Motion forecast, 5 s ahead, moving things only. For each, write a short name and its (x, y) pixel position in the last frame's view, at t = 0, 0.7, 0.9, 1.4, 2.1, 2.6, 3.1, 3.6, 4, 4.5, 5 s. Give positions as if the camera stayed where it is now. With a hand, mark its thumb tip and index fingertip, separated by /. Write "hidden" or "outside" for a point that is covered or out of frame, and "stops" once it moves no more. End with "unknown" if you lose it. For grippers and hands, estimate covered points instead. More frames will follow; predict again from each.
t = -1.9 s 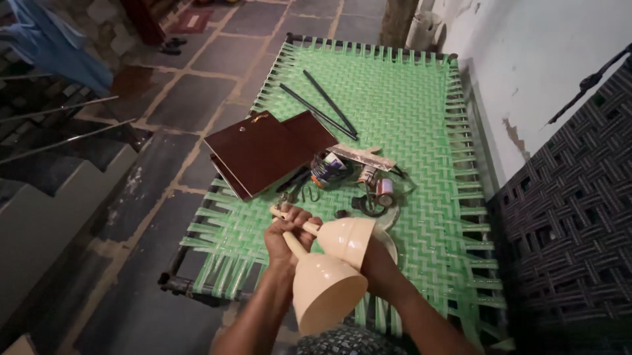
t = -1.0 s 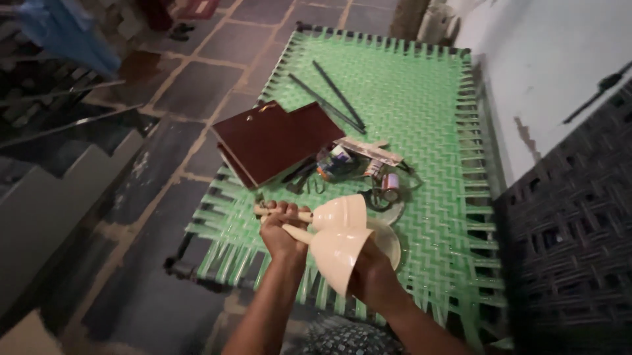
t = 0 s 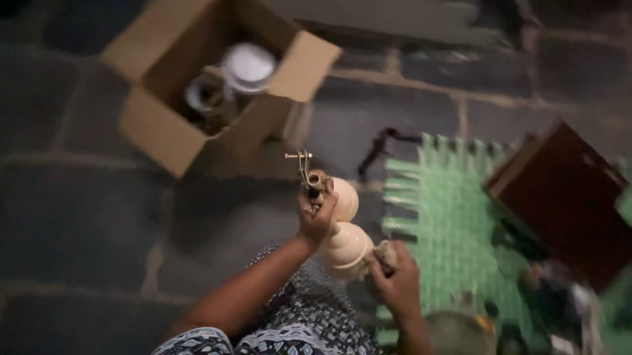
cream plastic bell-shaped cover with stem and bolt: (336, 197) (279, 197) (261, 208) (240, 200) (243, 192) (206, 200) (191, 210) (198, 195) stops
cream plastic bell-shaped cover with stem: (346, 247) (286, 217) (282, 206) (258, 156) (246, 161) (231, 184) (207, 196) (201, 203) (203, 206) (215, 196) (215, 196)
beige cleaning rag: (385, 256) (262, 185) (252, 176) (249, 119) (226, 143) (224, 174) (199, 188) (196, 189) (198, 188) (208, 186) (285, 36)
left hand: (333, 196)/(327, 189) (255, 172)/(252, 169) (250, 181)/(221, 168) (194, 176)/(187, 173) (228, 180)/(223, 182) (188, 189)/(179, 190) (168, 196)/(154, 199) (192, 202)/(172, 203) (209, 209)/(189, 211) (220, 206)/(209, 203) (227, 151)/(224, 149)
right hand: (369, 258)/(381, 250) (260, 203)/(257, 188) (251, 185)/(247, 167) (236, 128)/(241, 119) (226, 149)/(220, 141) (223, 182)/(215, 173) (200, 192)/(190, 188) (201, 204)/(195, 200) (201, 204)/(188, 197) (227, 179)/(223, 178) (330, 63)/(328, 65)

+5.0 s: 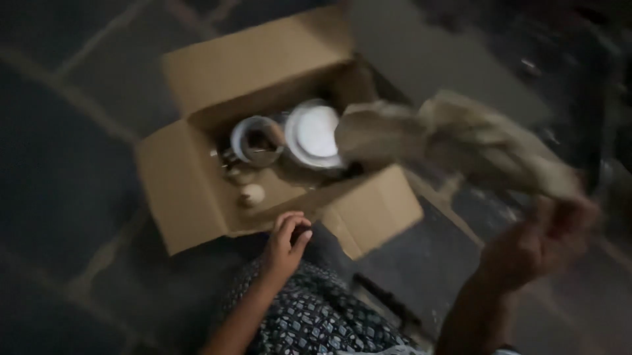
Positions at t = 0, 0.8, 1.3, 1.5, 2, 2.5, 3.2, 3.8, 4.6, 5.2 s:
beige cleaning rag: (454, 138) (372, 337) outside outside outside outside outside outside outside outside
left hand: (309, 230)/(306, 222) (343, 312)/(360, 307) outside outside outside outside outside outside outside outside
right hand: (498, 208)/(494, 209) outside outside outside outside outside outside outside outside outside

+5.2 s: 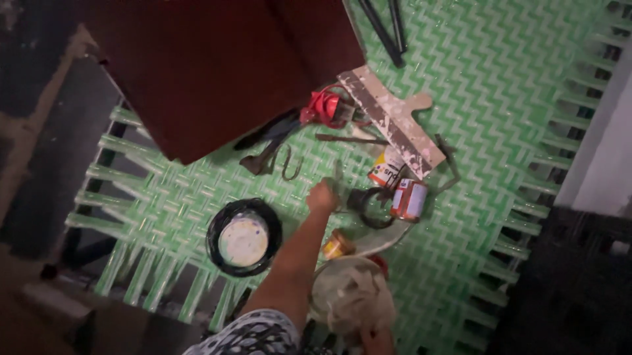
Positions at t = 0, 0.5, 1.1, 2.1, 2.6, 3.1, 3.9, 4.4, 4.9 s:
beige cleaning rag: (355, 294) (359, 313) outside outside outside outside outside outside outside
bent flat metal strip bracket: (338, 182) (348, 225) outside outside outside outside hidden hidden hidden
left hand: (337, 192)/(327, 181) (350, 240)/(349, 234) outside outside outside outside unknown

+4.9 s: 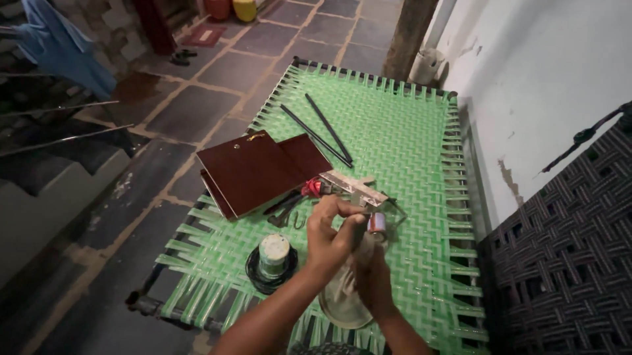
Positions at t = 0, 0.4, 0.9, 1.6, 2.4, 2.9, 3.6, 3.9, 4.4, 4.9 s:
beige cleaning rag: (354, 264) (362, 263) (429, 247) (366, 258) (412, 244) (337, 290) (308, 285) (348, 288) (334, 307) (336, 299)
bent flat metal strip bracket: (361, 225) (351, 245) (305, 267) (310, 318) (298, 302) (338, 251) (289, 303) (316, 298) (304, 292) (321, 308)
left hand: (359, 217)/(356, 214) (346, 244)/(350, 239) (284, 227)/(296, 231) (280, 262)/(293, 270) (243, 255)/(260, 264) (257, 225)/(269, 250) (284, 232)/(300, 247) (292, 230)/(303, 252) (290, 229)/(302, 244) (320, 232)/(341, 237)
right hand: (358, 262)/(360, 245) (350, 275)/(360, 259) (419, 271)/(429, 248) (376, 265)/(380, 257) (424, 252)/(421, 244) (358, 282)/(349, 270) (319, 299)/(320, 281) (366, 288)/(363, 270) (370, 306)/(359, 292) (345, 320)/(345, 285)

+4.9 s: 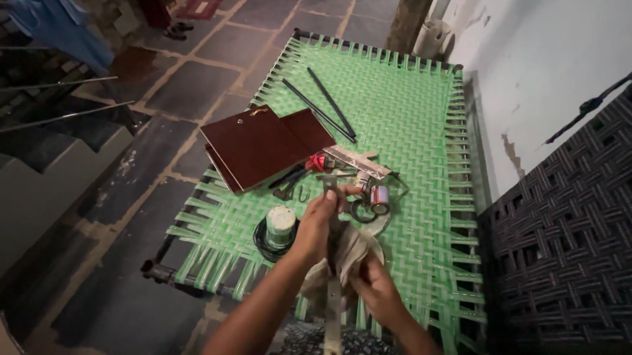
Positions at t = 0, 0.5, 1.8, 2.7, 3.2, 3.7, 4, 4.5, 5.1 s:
beige cleaning rag: (346, 258) (360, 255) (334, 256) (394, 215) (393, 224) (363, 253) (361, 222) (410, 219) (434, 216)
bent flat metal strip bracket: (334, 261) (380, 243) (361, 240) (344, 251) (346, 262) (357, 219) (351, 257) (348, 258) (362, 264)
left hand: (333, 191)/(354, 197) (338, 247)/(341, 222) (351, 278)/(331, 281) (335, 255)/(324, 267) (298, 211)/(301, 238) (284, 206)/(293, 231) (286, 207)/(295, 234) (277, 207)/(292, 233) (326, 253)/(328, 269)
right hand: (354, 277)/(354, 246) (376, 250)/(387, 236) (347, 273)/(345, 262) (396, 234)/(406, 222) (390, 243)/(405, 218) (374, 263)/(389, 245) (372, 234)/(382, 209) (426, 221)/(433, 202) (445, 220)/(460, 208)

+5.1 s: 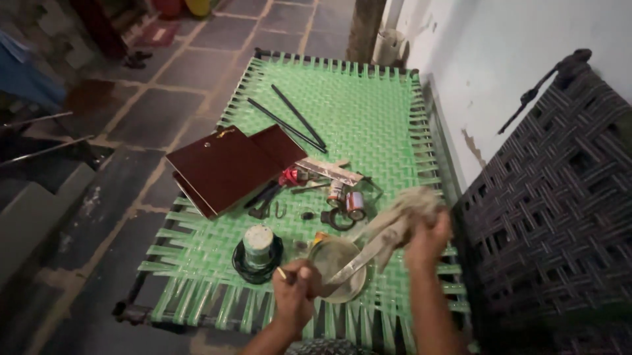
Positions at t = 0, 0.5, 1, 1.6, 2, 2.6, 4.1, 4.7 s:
beige cleaning rag: (405, 217) (337, 261) (388, 264) (356, 251) (327, 284) (377, 279) (356, 242) (369, 221)
bent flat metal strip bracket: (341, 275) (347, 268) (341, 269) (331, 227) (310, 271) (276, 276) (313, 293) (306, 288)
left hand: (304, 270)/(308, 286) (338, 278)/(326, 290) (297, 264)/(299, 280) (320, 258)/(296, 220) (277, 231)/(294, 244) (225, 237)/(248, 249) (254, 256)/(269, 263) (254, 264)/(270, 270)
right hand: (415, 220)/(427, 206) (343, 283)/(345, 262) (403, 254)/(392, 240) (358, 267)/(361, 247) (333, 295)/(325, 261) (377, 273)/(375, 253) (367, 236)/(356, 223) (395, 221)/(382, 200)

